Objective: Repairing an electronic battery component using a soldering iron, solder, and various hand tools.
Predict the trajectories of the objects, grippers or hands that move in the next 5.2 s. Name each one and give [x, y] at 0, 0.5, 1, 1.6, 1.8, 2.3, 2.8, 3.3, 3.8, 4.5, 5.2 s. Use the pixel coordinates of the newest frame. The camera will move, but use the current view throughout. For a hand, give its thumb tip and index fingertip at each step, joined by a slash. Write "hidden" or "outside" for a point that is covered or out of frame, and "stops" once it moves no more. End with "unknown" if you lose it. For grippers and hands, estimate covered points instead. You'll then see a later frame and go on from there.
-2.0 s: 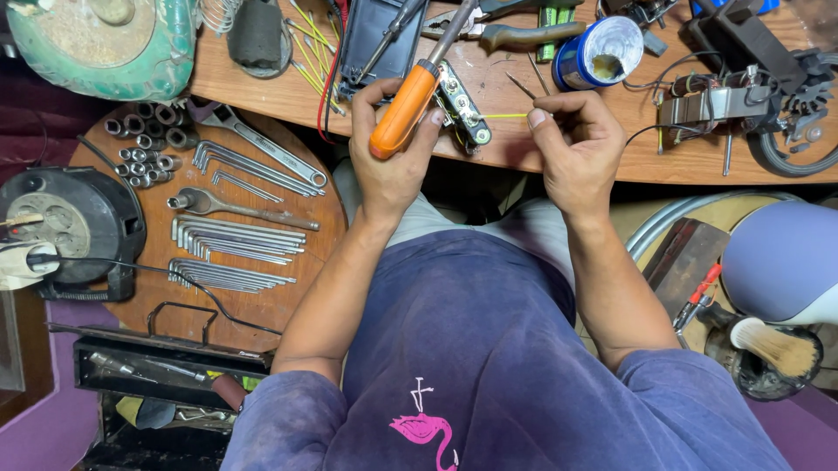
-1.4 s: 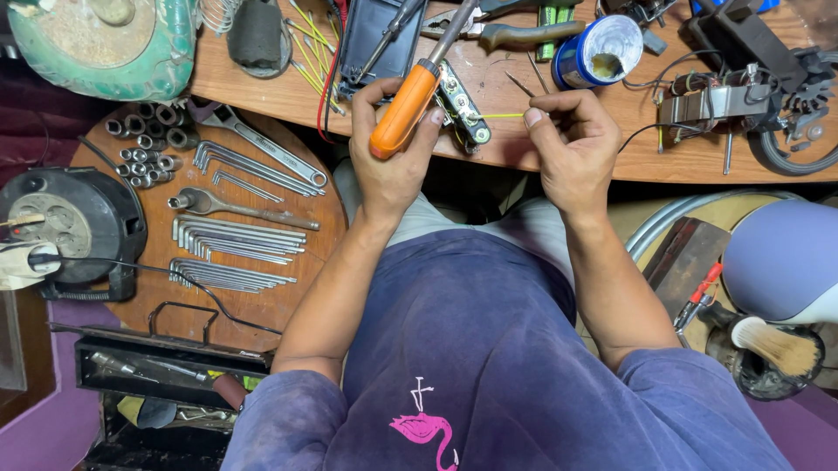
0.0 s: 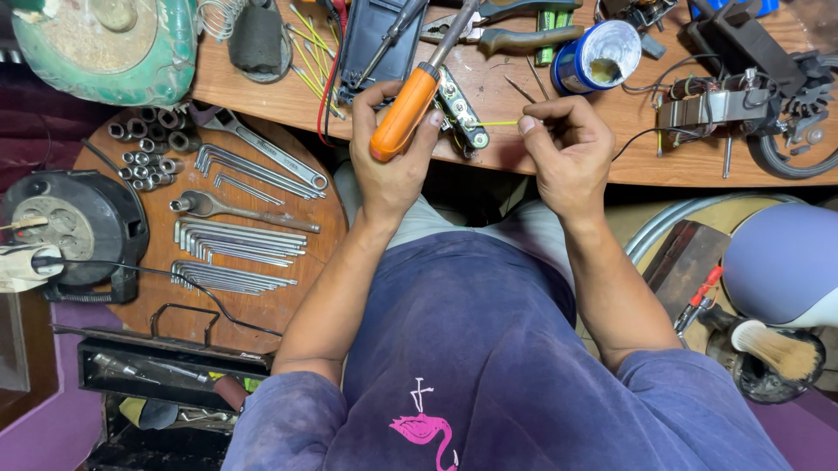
orange soldering gun: [411, 101] [411, 101] [419, 102] [409, 107] [414, 106] [515, 141] [585, 130] [578, 130] [576, 113] [554, 115] [545, 116]
short yellow wire: [499, 123] [515, 123] [623, 75] [621, 72] stops
clear-handled tester screwdriver: [392, 38] [392, 38] [392, 38] [392, 38] [392, 38] [392, 38] [402, 18] [397, 9] [391, 139] [388, 154] [383, 145]
left hand: [437, 115]/[398, 91] [438, 115]/[399, 92] [447, 118]/[407, 91] [436, 129]/[401, 101] [436, 137]/[414, 104] [548, 220]/[492, 126] [395, 37]/[392, 4] [388, 21]/outside [400, 138]/[400, 123] [346, 158]/[382, 133] [385, 174]/[393, 140]
right hand: [528, 119]/[530, 115] [549, 117]/[551, 115] [661, 79]/[672, 74] [652, 76]/[665, 53] [538, 148]/[556, 118] [501, 217]/[546, 116] [563, 183]/[574, 133] [552, 164]/[558, 129] [527, 152]/[544, 120] [499, 155]/[519, 128] [494, 148]/[511, 129]

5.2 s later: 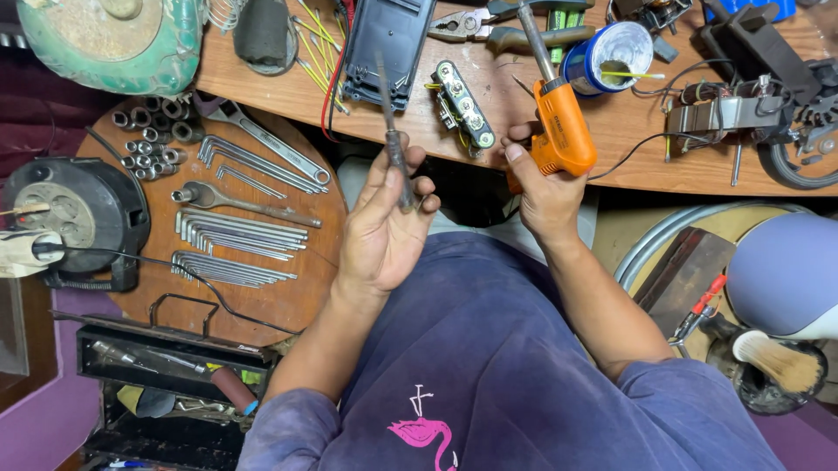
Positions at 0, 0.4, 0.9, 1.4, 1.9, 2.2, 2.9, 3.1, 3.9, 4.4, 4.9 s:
orange soldering gun: [560, 115] [550, 108] [540, 114] [539, 116] [542, 117] [538, 116] [537, 117] [536, 117] [538, 116] [605, 164] [591, 171]
clear-handled tester screwdriver: [394, 141] [399, 129] [411, 110] [418, 108] [408, 125] [390, 117] [406, 114] stops
left hand: [395, 172]/[405, 137] [447, 134]/[425, 134] [450, 119]/[435, 120] [408, 135]/[395, 102] [378, 134]/[397, 109] [414, 120]/[378, 100] [441, 113]/[411, 101] [440, 113]/[410, 100] [439, 112]/[411, 101] [438, 113]/[408, 101] [435, 113]/[407, 107]
right hand: [507, 147]/[524, 128] [495, 141]/[514, 123] [491, 143]/[520, 126] [490, 143]/[519, 128] [493, 144]/[529, 124] [488, 141]/[522, 124] [489, 146]/[524, 127] [490, 146]/[526, 126] [493, 144]/[526, 122] [592, 183]/[580, 172] [580, 187]/[571, 200]

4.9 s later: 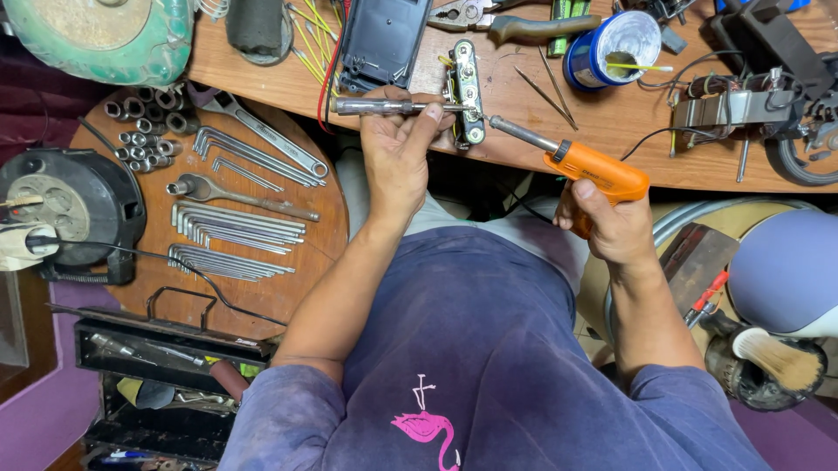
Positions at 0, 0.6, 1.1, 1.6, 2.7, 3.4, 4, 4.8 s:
orange soldering gun: [591, 166] [589, 164] [597, 157] stops
right hand: [580, 182]/[571, 196] [579, 180]/[564, 179] [585, 174]/[578, 189] [587, 173]/[581, 196] stops

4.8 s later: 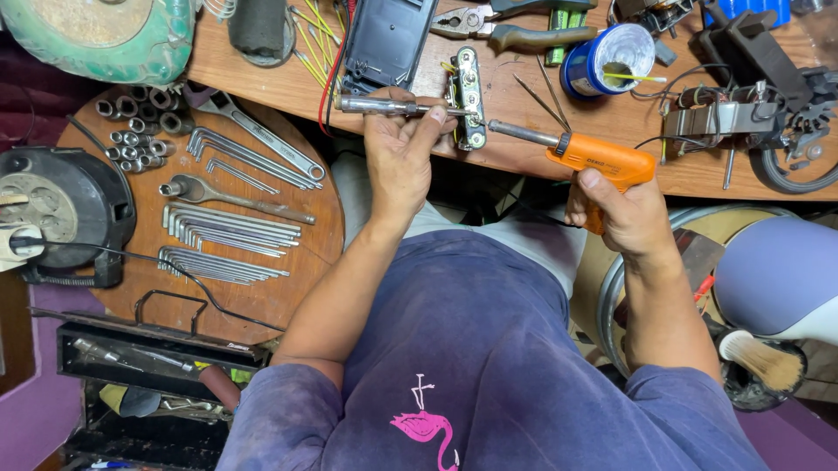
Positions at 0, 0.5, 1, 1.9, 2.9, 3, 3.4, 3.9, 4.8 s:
orange soldering gun: [596, 156] [599, 155] [638, 137] [614, 137] [497, 192] [441, 195] [295, 115] [293, 17] [267, 40]
clear-handled tester screwdriver: [407, 109] [408, 110] [408, 106] [410, 106] [327, 143] [294, 152] [208, 147] [198, 152] [361, 208]
left hand: [437, 110]/[409, 101] [438, 110]/[410, 101] [440, 108]/[410, 99] [439, 107]/[410, 92] [366, 135]/[325, 124] [335, 135]/[296, 132] [235, 122]/[203, 136] [225, 126]/[191, 143] [409, 179]/[376, 171]
right hand: [585, 173]/[581, 196] [588, 172]/[579, 189] [624, 174]/[606, 141] [588, 163]/[578, 151] [481, 257]/[491, 176] [434, 261]/[440, 171] [321, 193]/[320, 105] [299, 99]/[317, 22] [425, 228]/[434, 163]

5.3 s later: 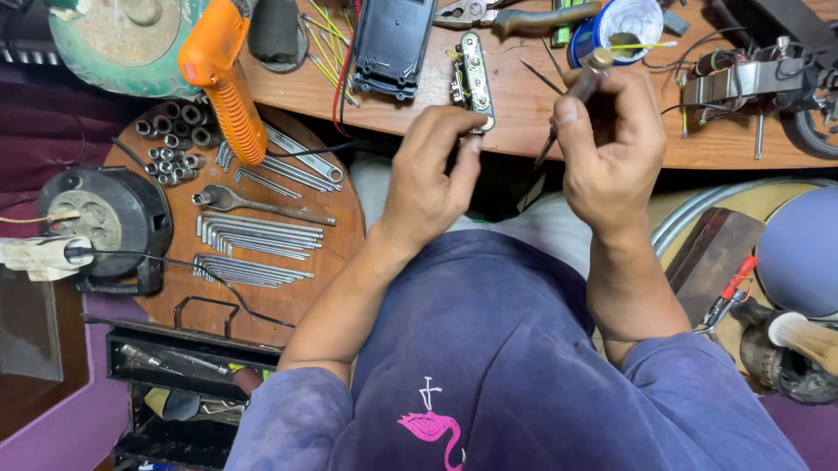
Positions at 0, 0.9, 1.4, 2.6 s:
short yellow wire: [643, 46] [643, 46] [643, 46] [600, 51]
clear-handled tester screwdriver: [571, 105] [494, 97] [504, 105] [504, 105]
battery pack with circuit board: [473, 81] [452, 86] stops
left hand: [473, 138]/[483, 120] [446, 140]/[448, 128] stops
right hand: [570, 97]/[574, 84] [488, 101]/[494, 84] [541, 95]/[535, 84] [614, 55]/[619, 49]

